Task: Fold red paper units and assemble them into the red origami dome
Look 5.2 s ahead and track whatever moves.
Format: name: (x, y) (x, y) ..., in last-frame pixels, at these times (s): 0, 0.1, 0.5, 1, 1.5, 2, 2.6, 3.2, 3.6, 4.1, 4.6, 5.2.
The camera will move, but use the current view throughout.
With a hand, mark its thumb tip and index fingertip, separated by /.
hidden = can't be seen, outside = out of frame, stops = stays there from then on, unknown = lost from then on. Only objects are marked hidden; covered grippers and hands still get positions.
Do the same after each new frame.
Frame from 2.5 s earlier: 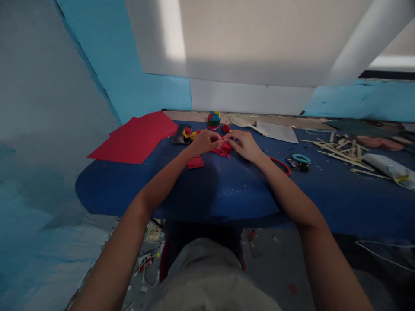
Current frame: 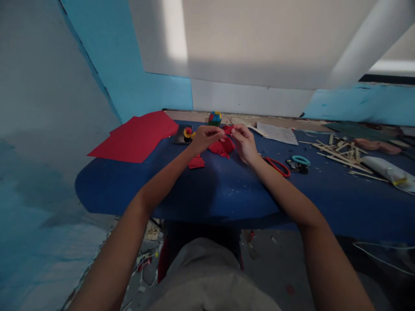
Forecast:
small red folded paper unit: (228, 131) (228, 131) (223, 136) (222, 138) (221, 139) (224, 137) (225, 132) (221, 133) (223, 135) (226, 134) (225, 136) (230, 132)
left hand: (226, 132)/(225, 136) (226, 135)/(225, 139) (224, 137)/(223, 141) (222, 141)/(222, 143) (222, 140)/(221, 143) (223, 137)/(223, 141) (222, 132)/(222, 138) (219, 131)/(220, 137) (224, 134)/(224, 142) (226, 135)/(226, 137) (223, 137)/(223, 138) (212, 147)/(219, 136)
right hand: (231, 129)/(229, 130) (231, 129)/(228, 130) (227, 137)/(222, 138) (226, 140)/(221, 140) (224, 140)/(222, 140) (225, 136)/(225, 138) (226, 132)/(225, 135) (225, 137)/(220, 134) (226, 138)/(222, 137) (228, 134)/(226, 135) (227, 137)/(222, 138) (231, 134)/(226, 134)

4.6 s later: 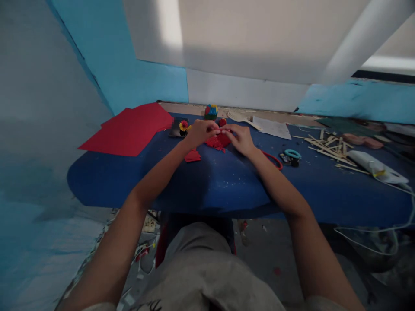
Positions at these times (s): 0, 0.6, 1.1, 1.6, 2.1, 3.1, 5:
red origami dome: (217, 140) (217, 139) (218, 138) (216, 125) (215, 131) (211, 149) (202, 137)
small red folded paper unit: (221, 130) (226, 126) (235, 130) (235, 118) (230, 116) (229, 119) (224, 107)
left hand: (219, 131)/(219, 132) (208, 141)/(215, 130) (213, 146)/(218, 135) (210, 118)/(210, 111) (215, 144)/(220, 119) (210, 120)/(212, 133) unknown
right hand: (223, 131)/(218, 132) (227, 128)/(222, 128) (231, 128)/(233, 133) (234, 118)/(234, 120) (229, 116)/(229, 117) (229, 117)/(230, 119) (228, 103)/(223, 107)

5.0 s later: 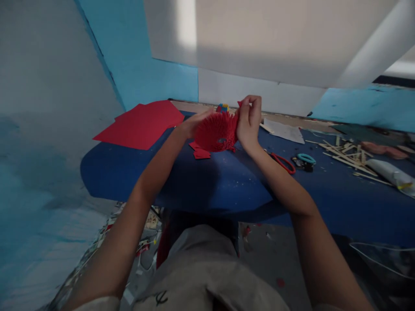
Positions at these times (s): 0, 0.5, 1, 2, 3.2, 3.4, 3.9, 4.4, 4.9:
red origami dome: (215, 132) (226, 143) (225, 146) (225, 146) (223, 148) (210, 148) (214, 145) (214, 146) (217, 146)
small red folded paper unit: (240, 104) (244, 124) (241, 131) (239, 134) (229, 141) hidden hidden hidden hidden
small red folded paper unit: (231, 149) (231, 149) (231, 149) (231, 149) (231, 149) (231, 149) (235, 150) (237, 145) (240, 138)
right hand: (245, 98)/(239, 103) (245, 119)/(241, 124) (241, 132)/(239, 130) (239, 133)/(240, 133) (231, 138)/(233, 130) (235, 133)/(236, 130) (233, 154)/(234, 152) unknown

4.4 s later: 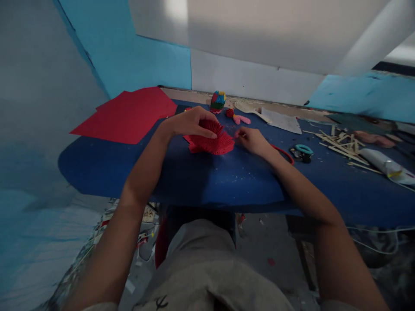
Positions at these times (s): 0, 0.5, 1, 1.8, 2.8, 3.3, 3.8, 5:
small red folded paper unit: (234, 138) (237, 130) (227, 129) (225, 129) (222, 129) (224, 128) (223, 130) hidden

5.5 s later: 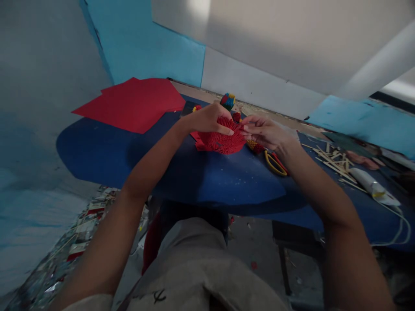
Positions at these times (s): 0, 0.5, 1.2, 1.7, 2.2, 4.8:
right hand: (240, 128)/(243, 125) (239, 130)/(242, 126) (238, 131)/(242, 127) (239, 132)/(244, 127) (240, 132)/(245, 128) (242, 138)/(245, 132)

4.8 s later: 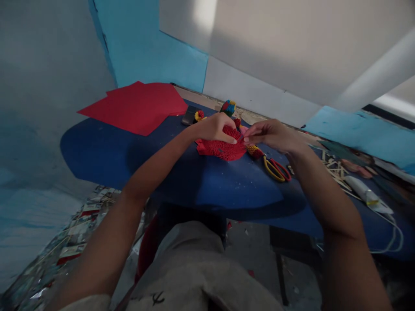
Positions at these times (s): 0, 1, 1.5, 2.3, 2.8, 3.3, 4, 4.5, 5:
right hand: (242, 143)/(246, 137) (241, 141)/(244, 137) (239, 141)/(243, 137) (242, 135)/(246, 131) (241, 137)/(245, 132) (241, 135)/(245, 131) (238, 138)/(242, 135) stops

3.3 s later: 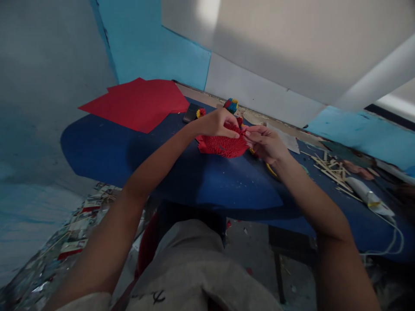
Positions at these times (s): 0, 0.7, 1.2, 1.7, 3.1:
left hand: (238, 137)/(235, 135) (237, 143)/(237, 136) (234, 147)/(236, 138) stops
right hand: (244, 134)/(247, 130) (241, 137)/(245, 134) (240, 138)/(245, 135) (242, 140)/(246, 135) (238, 133)/(238, 135)

